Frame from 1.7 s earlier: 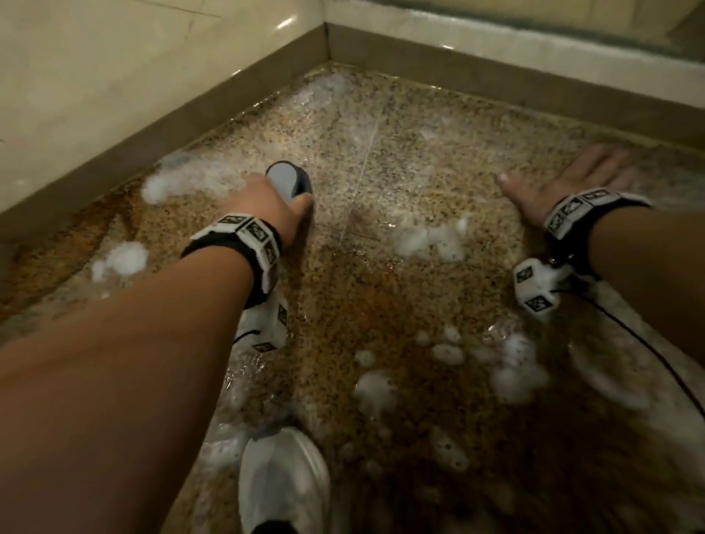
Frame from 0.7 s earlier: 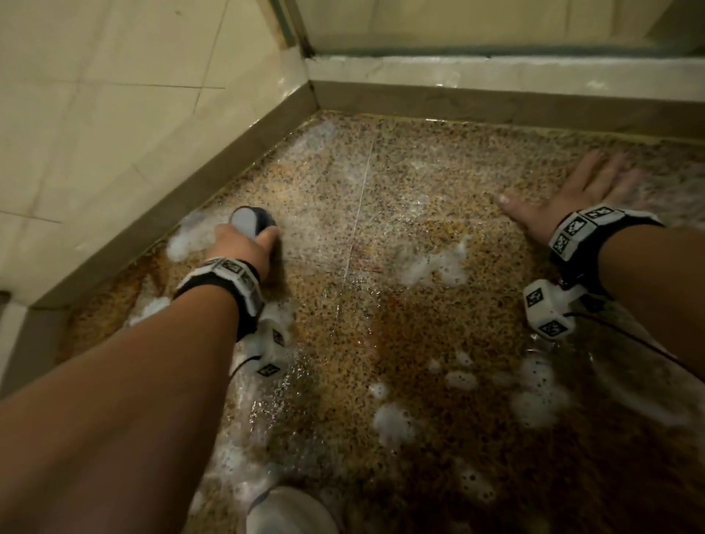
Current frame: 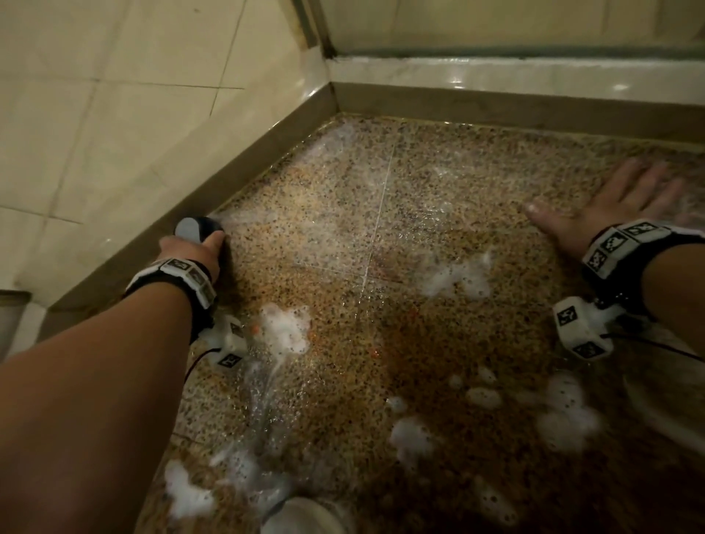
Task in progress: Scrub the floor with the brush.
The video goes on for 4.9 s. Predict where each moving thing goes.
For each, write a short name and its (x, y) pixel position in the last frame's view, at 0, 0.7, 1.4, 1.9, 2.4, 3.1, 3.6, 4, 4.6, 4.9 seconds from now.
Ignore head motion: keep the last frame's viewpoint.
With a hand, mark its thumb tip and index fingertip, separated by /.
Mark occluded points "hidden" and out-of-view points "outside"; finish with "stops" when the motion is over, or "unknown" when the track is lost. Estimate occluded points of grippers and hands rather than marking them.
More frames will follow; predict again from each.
grey and black scrub brush: (195, 233) (367, 222) (483, 264) (468, 230) (520, 252) (639, 351) (642, 324) (671, 376) (597, 278) (460, 249)
left hand: (221, 232)/(182, 251) (381, 232)/(339, 218) (491, 284)/(455, 268) (489, 246)/(442, 225) (532, 276)/(498, 245) (628, 372)/(608, 332) (640, 352)/(614, 308) (664, 401)/(651, 351) (599, 305)/(571, 264) (472, 272)/(432, 242)
right hand: (523, 208)/(631, 165) (521, 208)/(630, 167) (531, 223)/(628, 168) (568, 261)/(645, 207) (590, 251)/(643, 211) (688, 313)/outside outside outside outside (696, 311)/outside

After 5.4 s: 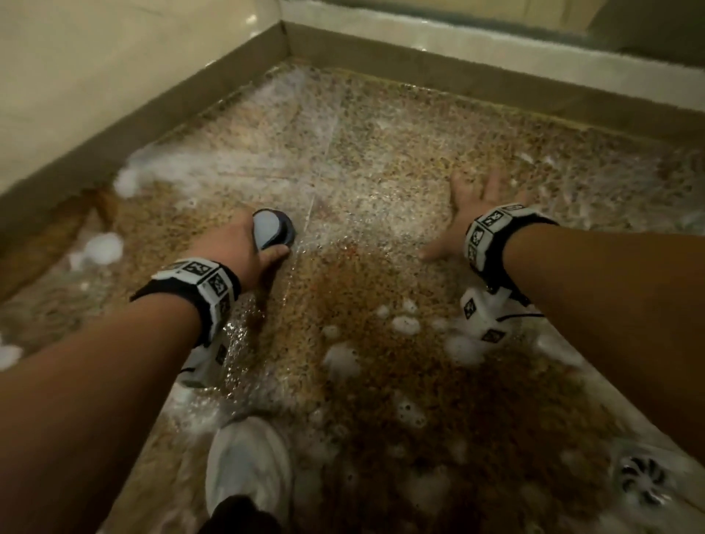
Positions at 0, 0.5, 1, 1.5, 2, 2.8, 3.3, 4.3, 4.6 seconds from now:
grey and black scrub brush: (270, 230) (249, 265) (383, 257) (172, 212) (170, 194) (80, 196) (111, 198) (98, 195) (99, 195)
left hand: (286, 247)/(250, 226) (262, 287)/(229, 268) (385, 275)/(358, 248) (196, 220)/(156, 217) (194, 203)/(162, 199) (104, 203)/(42, 205) (130, 210)/(80, 199) (120, 204)/(67, 200) (120, 204)/(67, 199)

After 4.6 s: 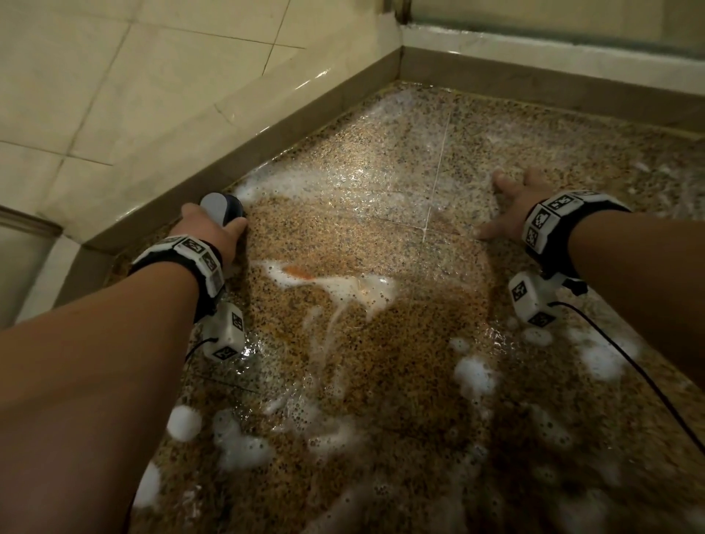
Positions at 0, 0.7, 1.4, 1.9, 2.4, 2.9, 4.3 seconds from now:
grey and black scrub brush: (220, 211) (271, 209) (264, 203) (217, 205) (358, 193) (140, 248) (273, 193)
left hand: (242, 219)/(189, 215) (290, 221)/(249, 212) (285, 211)/(238, 205) (238, 211)/(188, 209) (371, 211)/(343, 197) (165, 253)/(108, 260) (290, 204)/(253, 191)
right hand: (473, 235)/(498, 174) (473, 235)/(498, 173) (441, 228)/(465, 174) (374, 250)/(373, 182) stops

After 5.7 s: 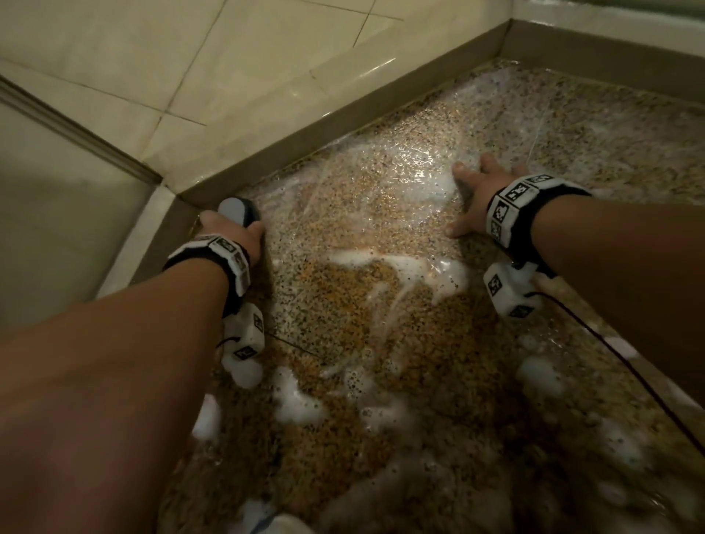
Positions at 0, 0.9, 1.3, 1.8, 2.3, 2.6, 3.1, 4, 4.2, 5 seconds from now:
grey and black scrub brush: (236, 214) (559, 271) (348, 209) (472, 205) (659, 305) (643, 287) (464, 202) (556, 153) (627, 146) outside
left hand: (256, 222)/(205, 224) (555, 294)/(517, 263) (372, 225)/(318, 199) (494, 215)/(452, 189) (671, 319)/(637, 277) (653, 306)/(624, 253) (482, 214)/(435, 175) (580, 163)/(525, 134) (650, 160)/(600, 129) outside
right hand: (447, 235)/(455, 166) (627, 185)/(617, 159) (581, 183)/(571, 158) (660, 245)/(656, 220) outside outside outside outside outside outside

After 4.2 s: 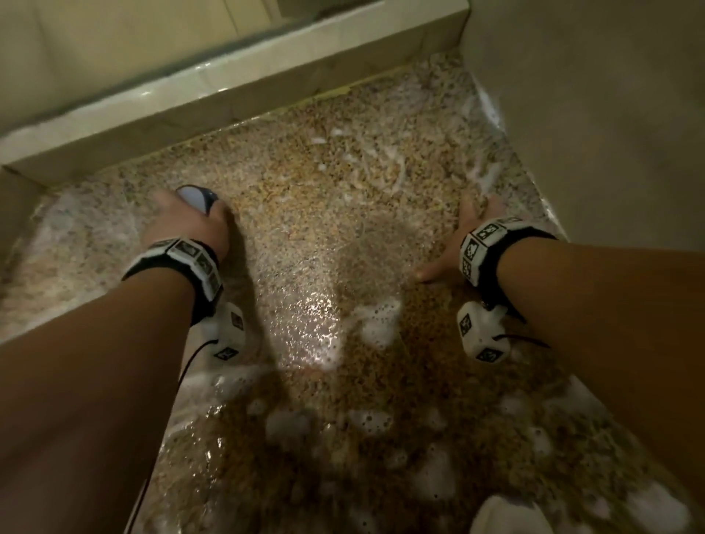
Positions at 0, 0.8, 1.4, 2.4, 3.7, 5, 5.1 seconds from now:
grey and black scrub brush: (195, 200) (401, 158) (355, 118) (481, 92) (126, 282) (119, 340) (68, 362)
left hand: (216, 202)/(167, 201) (411, 171)/(383, 153) (371, 126)/(334, 112) (489, 108)/(466, 81) (153, 286)/(89, 275) (144, 345)/(75, 335) (97, 364)/(25, 366)
right hand: (409, 281)/(468, 199) (413, 278)/(468, 189) (415, 278)/(472, 189) (429, 266)/(470, 190) (426, 306)/(455, 255) (406, 373)/(440, 318) (390, 367)/(426, 313)

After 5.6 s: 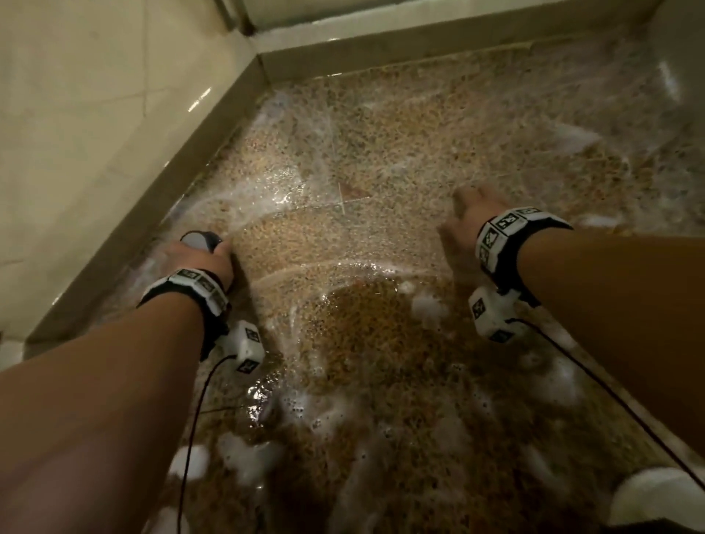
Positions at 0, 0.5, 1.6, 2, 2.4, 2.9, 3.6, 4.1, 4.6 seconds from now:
grey and black scrub brush: (199, 243) (490, 206) (583, 237) (470, 191) (477, 188) (497, 223) (578, 162) (658, 258) (659, 234)
left hand: (227, 240)/(176, 249) (499, 218)/(466, 188) (583, 258)/(572, 221) (486, 206)/(444, 166) (493, 202)/(456, 183) (519, 236)/(479, 221) (583, 181)/(559, 155) (657, 276)/(639, 245) (657, 250)/(647, 222)
right hand: (448, 221)/(461, 195) (640, 317)/(681, 292) (591, 361)/(662, 317) (590, 357)/(664, 309) (591, 274)/(658, 213) (597, 253)/(667, 199) (592, 259)/(657, 201) (649, 342)/(688, 372) (645, 352)/(669, 359)

